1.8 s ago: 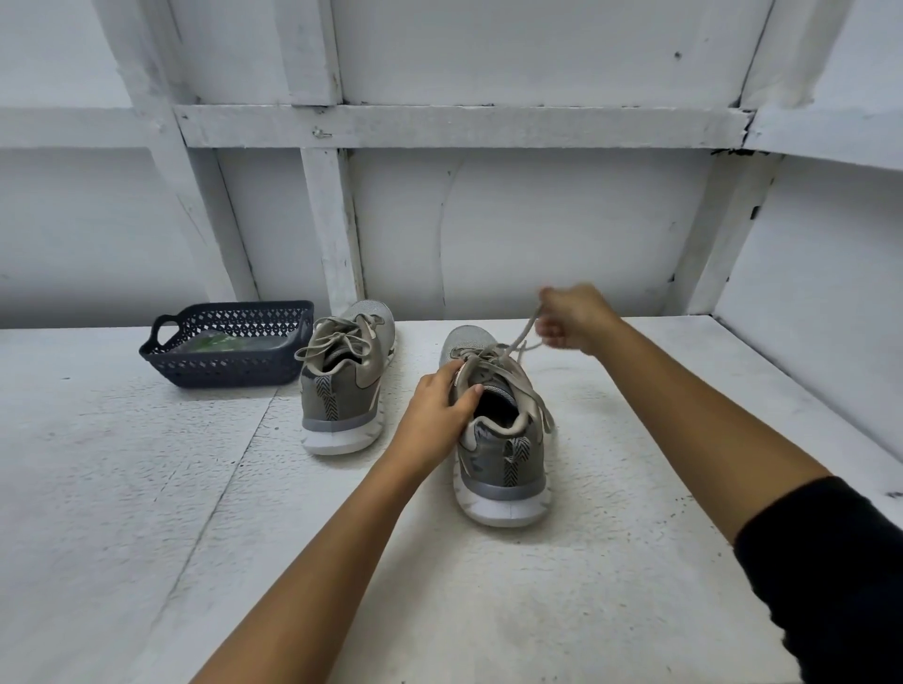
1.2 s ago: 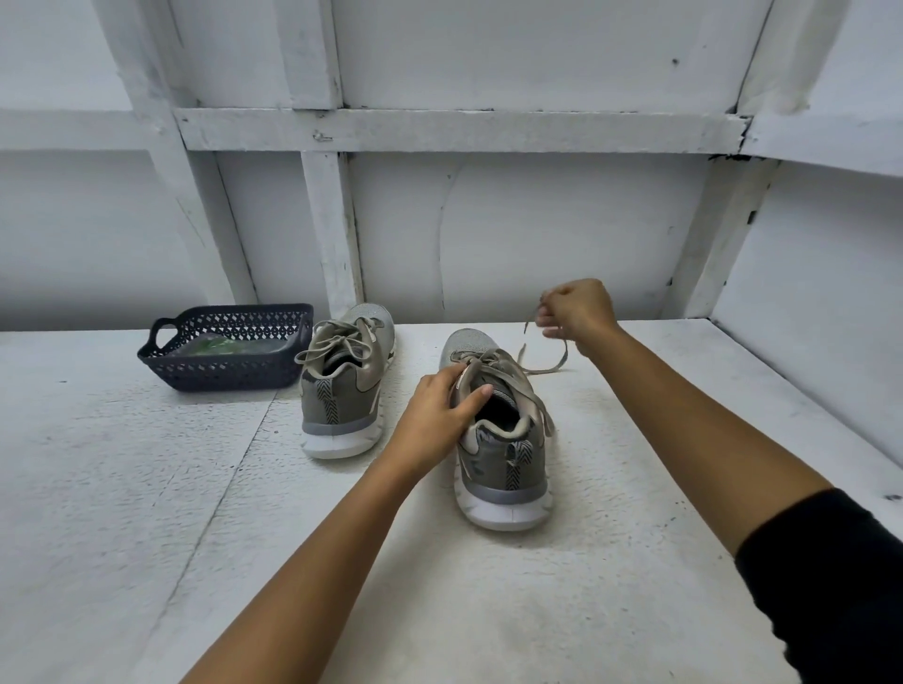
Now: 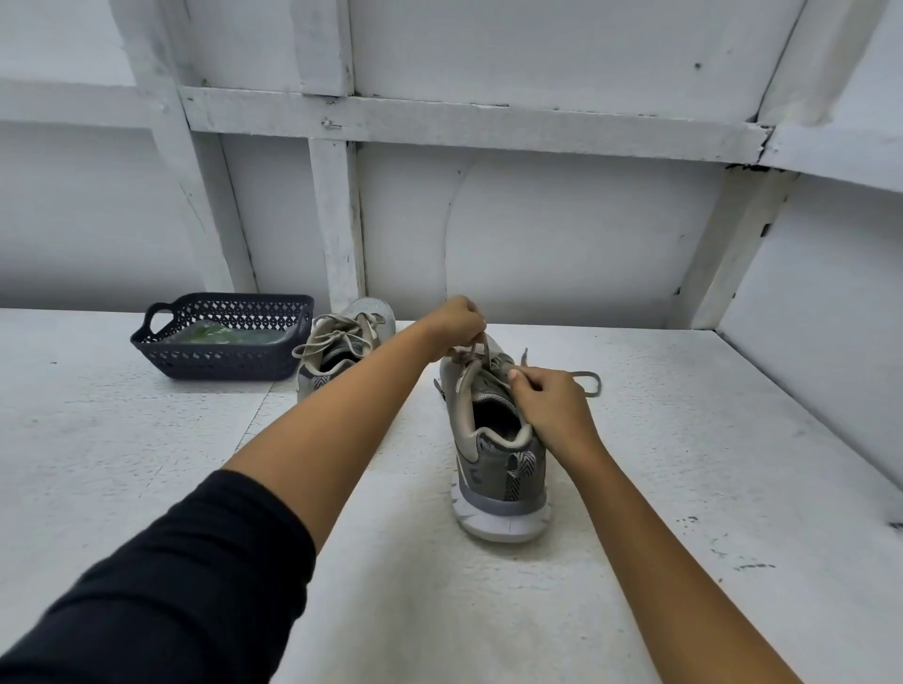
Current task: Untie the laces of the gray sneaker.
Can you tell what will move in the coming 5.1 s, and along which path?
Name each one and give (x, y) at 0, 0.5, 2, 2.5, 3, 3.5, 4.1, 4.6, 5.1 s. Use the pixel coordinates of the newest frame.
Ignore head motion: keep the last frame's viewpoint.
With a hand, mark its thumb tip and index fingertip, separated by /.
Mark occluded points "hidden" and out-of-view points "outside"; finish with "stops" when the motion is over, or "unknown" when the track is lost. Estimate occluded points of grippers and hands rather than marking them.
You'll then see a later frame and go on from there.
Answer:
gray shoelace: (488, 361) (486, 365) (481, 367) (484, 364) (454, 362) (483, 363) (493, 371) (493, 369) (488, 361)
left hand: (471, 328)/(483, 327) (473, 356)/(471, 365) (458, 339)/(456, 349) (465, 355)/(469, 352) (397, 305)/(389, 307) (463, 345)/(450, 352) (485, 387)/(478, 361) (478, 385)/(473, 357) (479, 387)/(469, 361)
right hand: (513, 368)/(498, 377) (511, 371)/(503, 396) (513, 371)/(504, 399) (512, 368)/(501, 391) (517, 353)/(505, 385) (505, 354)/(504, 361) (495, 389)/(503, 387) (495, 370)/(498, 376) (487, 345)/(502, 369)

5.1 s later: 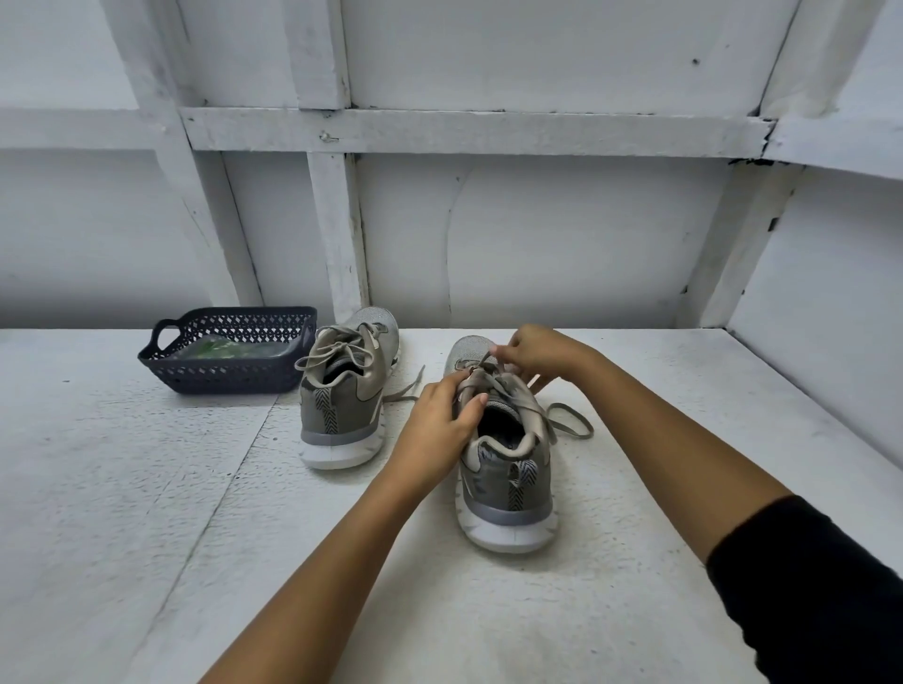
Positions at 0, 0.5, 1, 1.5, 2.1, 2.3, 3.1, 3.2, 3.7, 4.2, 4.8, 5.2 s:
gray shoelace: (491, 365) (497, 362) (502, 359) (503, 363) (499, 369) (514, 364) (521, 360) (523, 361) (489, 370) (488, 365) (486, 368) (476, 359)
left hand: (481, 393)/(471, 367) (481, 394)/(476, 369) (481, 396)/(476, 369) (490, 392)/(471, 377) (484, 390)/(474, 376) (482, 390)/(472, 376) (479, 392)/(473, 376) (476, 386)/(473, 384) (468, 369)/(478, 366) (467, 340)/(478, 350) (465, 365)/(469, 369) (430, 317)/(446, 316)
right hand: (489, 350)/(505, 374) (495, 352)/(511, 374) (506, 363)/(518, 378) (501, 363)/(521, 373) (496, 362)/(521, 379) (514, 320)/(513, 330) (565, 289)/(555, 294) (562, 302)/(550, 313) (511, 369)/(500, 394) (516, 370)/(528, 409) stops

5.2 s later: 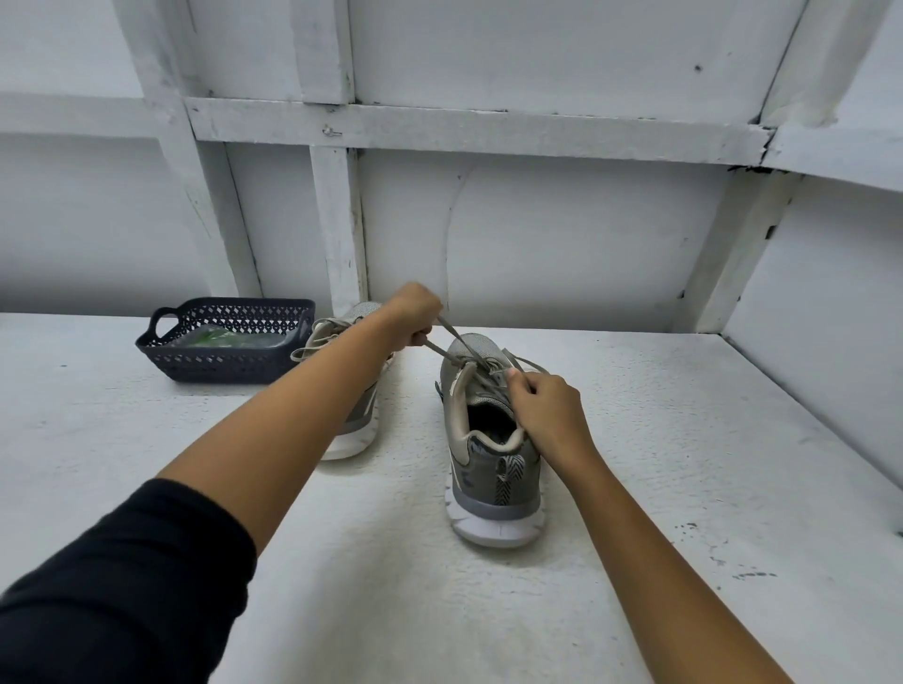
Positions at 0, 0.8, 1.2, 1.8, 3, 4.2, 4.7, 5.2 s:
gray shoelace: (470, 355) (451, 358) (471, 365) (453, 359) (484, 362) stops
left hand: (425, 312)/(441, 312) (422, 279)/(413, 301) (463, 359)/(446, 367) (414, 308)/(429, 291) (460, 343)/(457, 348) (474, 382)/(466, 356) (469, 377)/(461, 350) (467, 382)/(467, 362)
right hand: (514, 364)/(524, 407) (512, 367)/(523, 407) (512, 366)/(523, 406) (513, 366)/(524, 406) (502, 355)/(507, 367) (496, 353)/(500, 359) (503, 362)/(501, 369) (496, 363)/(510, 374)

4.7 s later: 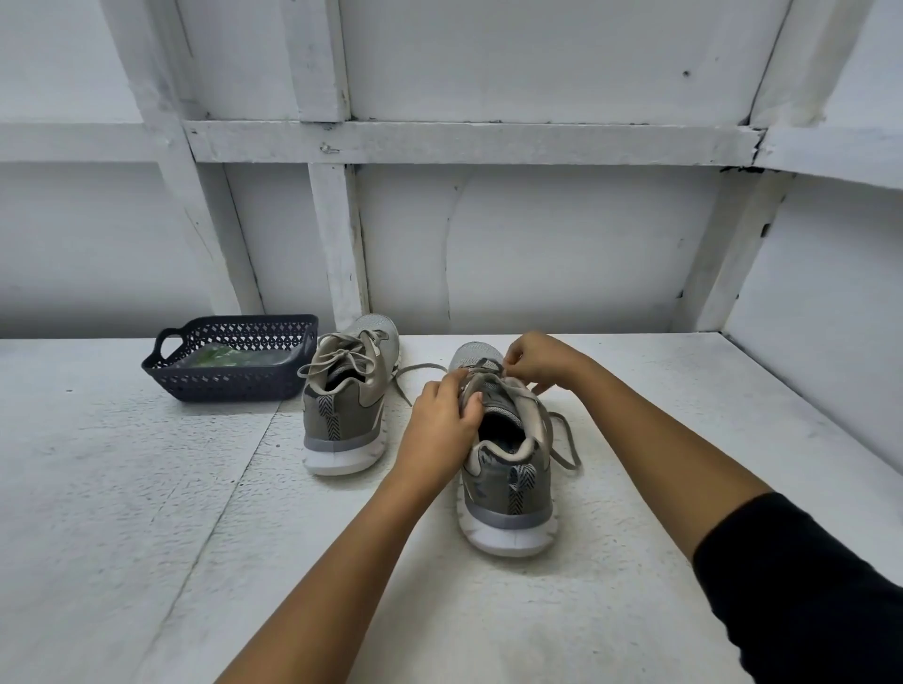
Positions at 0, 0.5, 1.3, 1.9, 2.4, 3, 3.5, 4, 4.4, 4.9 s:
left hand: (478, 390)/(468, 363) (476, 395)/(474, 375) (476, 388)/(482, 375) (473, 386)/(480, 372) (471, 388)/(478, 373) (472, 389)/(479, 374) (458, 366)/(467, 387) (477, 372)/(477, 372) (472, 351)/(476, 349) (463, 339)/(477, 336)
right hand: (510, 373)/(509, 380) (503, 374)/(518, 385) (541, 309)/(535, 324) (556, 283)/(541, 301) (529, 326)/(522, 337) (515, 346)/(515, 366) (507, 355)/(523, 397) (515, 381)/(514, 410) (521, 378)/(520, 407) (523, 379)/(522, 407)

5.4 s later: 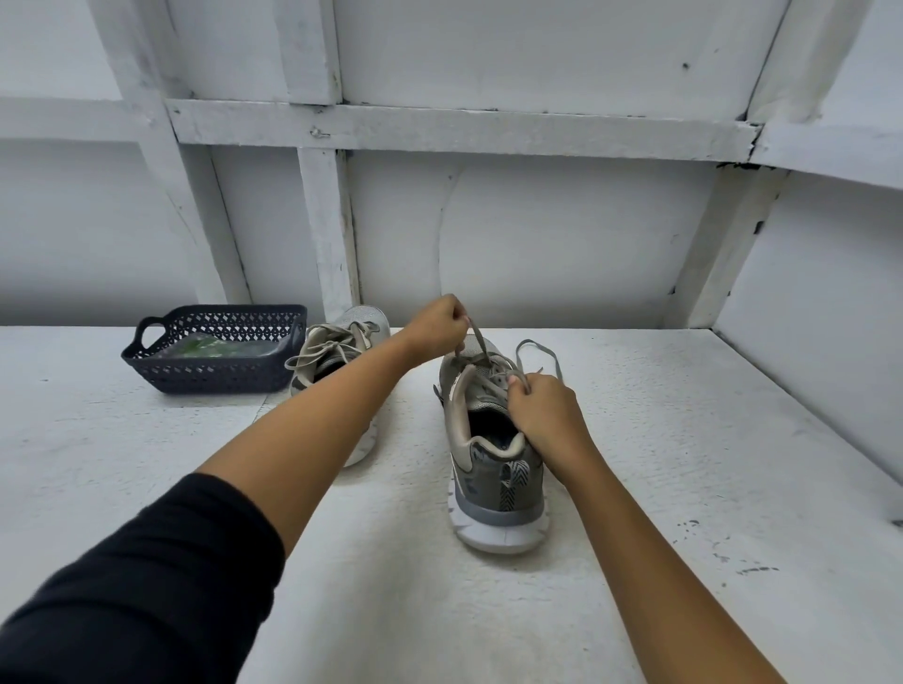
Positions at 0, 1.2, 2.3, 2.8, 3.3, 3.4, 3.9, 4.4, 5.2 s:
gray shoelace: (484, 357) (481, 367) (480, 365) (453, 355) (460, 358) (457, 354) (479, 364) (490, 360) (481, 362)
left hand: (461, 317)/(465, 321) (470, 357)/(433, 375) (454, 360)/(458, 357) (377, 277)/(388, 256) (432, 324)/(435, 329) (405, 304)/(408, 305) (454, 349)/(449, 343) (463, 339)/(464, 340) (476, 368)/(477, 370)
right hand: (515, 370)/(514, 393) (514, 371)/(515, 396) (513, 371)/(512, 398) (511, 372)/(513, 399) (512, 373)/(514, 401) (514, 372)/(515, 402) (511, 371)/(512, 401) (515, 343)/(502, 343) (502, 355)/(507, 361)

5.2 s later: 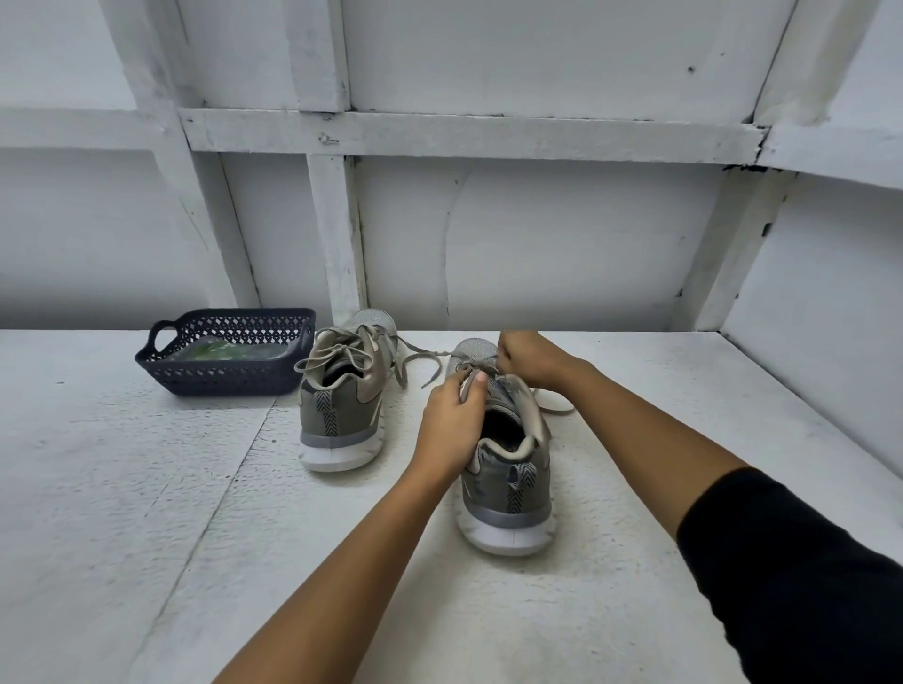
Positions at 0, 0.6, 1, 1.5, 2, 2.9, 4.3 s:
gray shoelace: (485, 364) (490, 359) (488, 359) (487, 356) (486, 364) (494, 364) (506, 364)
left hand: (480, 370)/(481, 372) (475, 366)/(473, 368) (473, 368)/(468, 369) (473, 365)/(471, 369) (475, 370)/(471, 373) (474, 370)/(472, 371) (463, 337)/(465, 369)
right hand: (506, 356)/(512, 363) (519, 343)/(510, 337) (503, 352)/(513, 361) (501, 349)/(516, 363) (494, 349)/(517, 373) (506, 342)/(514, 361) (524, 334)/(520, 367)

